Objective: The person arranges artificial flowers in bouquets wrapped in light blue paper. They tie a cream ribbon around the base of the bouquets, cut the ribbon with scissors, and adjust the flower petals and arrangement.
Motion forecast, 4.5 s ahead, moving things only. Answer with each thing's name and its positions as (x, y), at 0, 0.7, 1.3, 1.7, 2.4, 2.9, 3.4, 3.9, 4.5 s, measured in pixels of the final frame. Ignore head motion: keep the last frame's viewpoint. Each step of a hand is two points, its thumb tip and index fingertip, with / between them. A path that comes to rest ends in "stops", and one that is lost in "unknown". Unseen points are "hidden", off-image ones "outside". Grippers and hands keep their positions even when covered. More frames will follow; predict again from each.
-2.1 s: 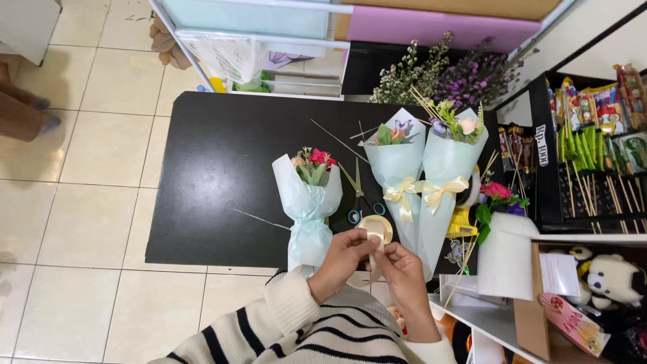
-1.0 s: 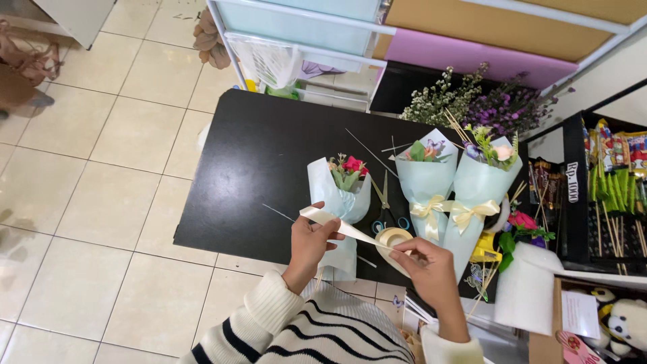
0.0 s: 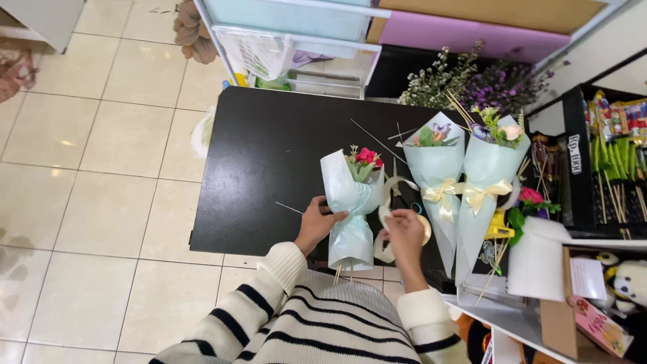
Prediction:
red flower bouquet in light blue paper: (352, 207) (347, 203) (340, 203) (351, 203) (332, 199) (334, 205) (323, 192) stops
strip of cream ribbon: (386, 217) (387, 227) (362, 244) (326, 186) (293, 197) (302, 207) (315, 211) (355, 209) (342, 210)
left hand: (348, 212)/(325, 199) (352, 215)/(344, 206) (344, 221)/(345, 208) (321, 199)/(326, 216) (319, 199)/(326, 211) (313, 201)/(317, 207) (304, 201)/(309, 203) (298, 197)/(303, 199) (300, 186)/(300, 196)
right hand: (385, 219)/(392, 215) (396, 220)/(397, 216) (351, 219)/(351, 222) (360, 217)/(362, 205) (344, 209)/(342, 209) (356, 217)/(360, 227) (370, 232)/(376, 225) (400, 211)/(398, 207) (366, 214)/(358, 207)

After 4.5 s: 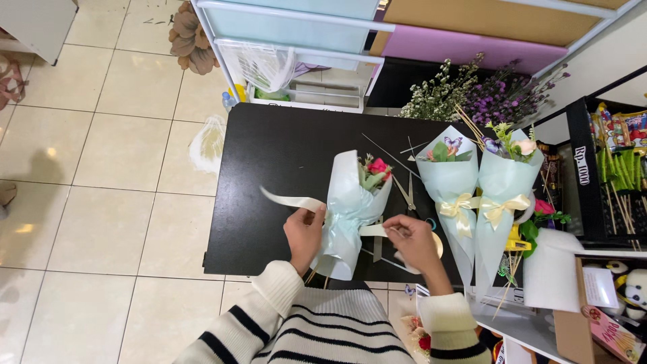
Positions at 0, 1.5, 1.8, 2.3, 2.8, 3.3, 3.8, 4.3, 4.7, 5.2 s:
red flower bouquet in light blue paper: (351, 210) (364, 213) (364, 214) stops
strip of cream ribbon: (366, 230) (375, 235) (375, 232) (359, 239) (360, 249) stops
left hand: (323, 207)/(321, 216) (345, 242)/(352, 235) (353, 247)/(355, 240) (356, 244)/(356, 241) (357, 243)/(357, 244) (356, 246)/(355, 246) (353, 245)/(353, 247) (355, 246)/(352, 250) (356, 247)/(356, 243) (358, 247)/(355, 243)
right hand: (390, 233)/(382, 226) (359, 241)/(363, 233) (357, 243)/(361, 238) (350, 252)/(350, 247) (365, 241)/(371, 228) (379, 250)/(374, 239) (366, 247)/(364, 236) (361, 250)/(364, 239) (361, 248)/(364, 242) (370, 244)/(368, 240)

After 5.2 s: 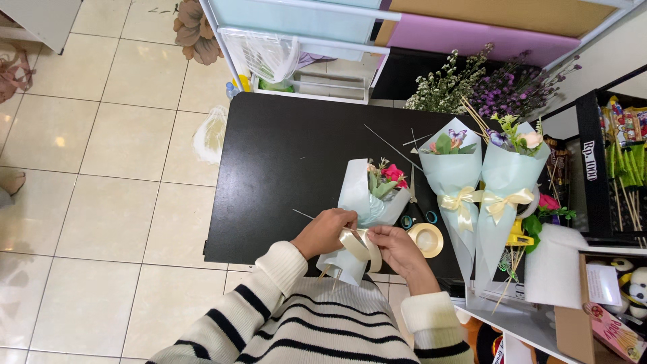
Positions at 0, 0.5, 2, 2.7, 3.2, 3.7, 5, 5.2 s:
strip of cream ribbon: (358, 243) (358, 236) (349, 237) (350, 234) (348, 233) (346, 238) (361, 227) (358, 219)
left hand: (354, 236)/(351, 232) (356, 225)/(356, 224) (345, 231)/(349, 228) (343, 226)/(344, 225) (333, 228)/(336, 227) (322, 241)/(333, 231) (351, 218)/(345, 218) (333, 210)/(332, 213)
right hand: (367, 234)/(365, 231) (363, 241)/(363, 233) (355, 229)/(356, 226) (367, 234)/(366, 230) (367, 234)/(375, 234) (370, 232)/(381, 239) (369, 214)/(379, 229) (386, 214)/(391, 227)

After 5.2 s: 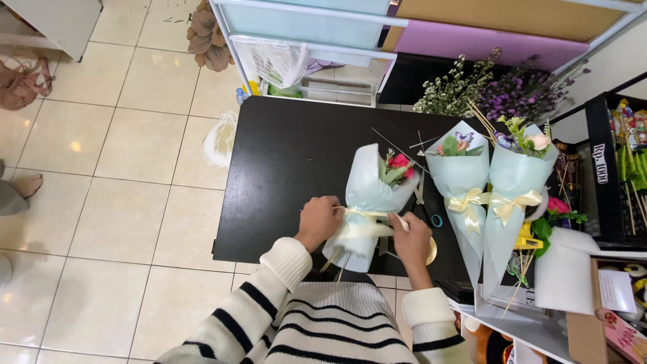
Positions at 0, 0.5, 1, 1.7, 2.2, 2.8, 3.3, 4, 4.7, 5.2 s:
strip of cream ribbon: (364, 220) (368, 225) (365, 228) (364, 231) (371, 225) (383, 220) (385, 220) (391, 215) (390, 215) (395, 211)
left hand: (338, 212)/(338, 214) (354, 219)/(349, 217) (358, 221)/(360, 219) (348, 223)/(358, 223) (362, 224)/(364, 220) (372, 214)/(370, 213) (376, 227)/(373, 227) (394, 206)/(390, 205) (390, 202)/(388, 200) (393, 206)/(398, 198)
right hand: (391, 216)/(397, 229) (385, 223)/(390, 219) (374, 223)/(376, 222) (376, 228)/(378, 219) (379, 222)/(381, 221) (389, 214)/(400, 216) (399, 210)/(411, 210) (395, 208)/(406, 210) (403, 202)/(404, 204) (394, 203)/(398, 205)

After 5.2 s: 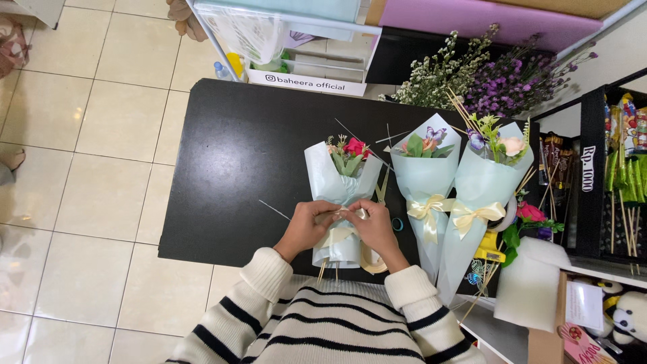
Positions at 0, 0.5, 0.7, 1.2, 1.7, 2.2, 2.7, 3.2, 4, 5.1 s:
left hand: (337, 216)/(343, 207) (339, 220)/(339, 220) (341, 221)/(345, 220) (339, 221)/(344, 220) (337, 219)/(343, 218) (340, 223)/(348, 217) (344, 224)/(346, 214) (341, 218)/(345, 212) (339, 223)/(343, 218) (339, 215)/(340, 207)
right hand: (342, 211)/(347, 212) (350, 204)/(349, 214) (350, 203)/(349, 216) (364, 215)/(357, 208) (363, 219)/(362, 218) (346, 220)/(343, 215) (346, 217)/(346, 211) (353, 213)/(353, 205) (346, 208)/(351, 205) (334, 213)/(339, 206)

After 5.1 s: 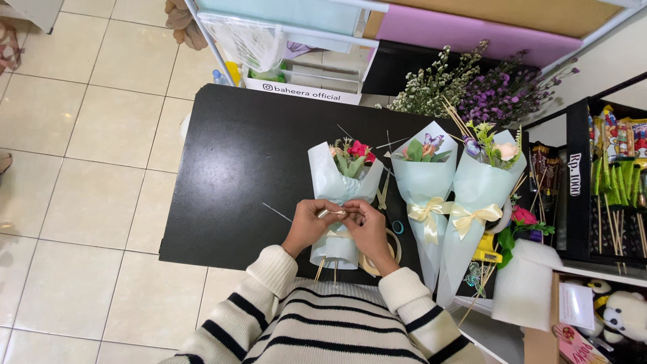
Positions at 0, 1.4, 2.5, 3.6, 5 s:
strip of cream ribbon: (338, 214) (344, 207) (345, 215) (352, 213) (347, 218)
left hand: (344, 216)/(345, 208) (344, 213)/(344, 207) (344, 215)/(342, 212) (342, 223)/(341, 225) (337, 214)/(330, 219)
right hand: (339, 214)/(344, 208) (351, 209)/(348, 208) (350, 211)/(344, 206) (358, 209)/(359, 203) (351, 211)/(353, 204)

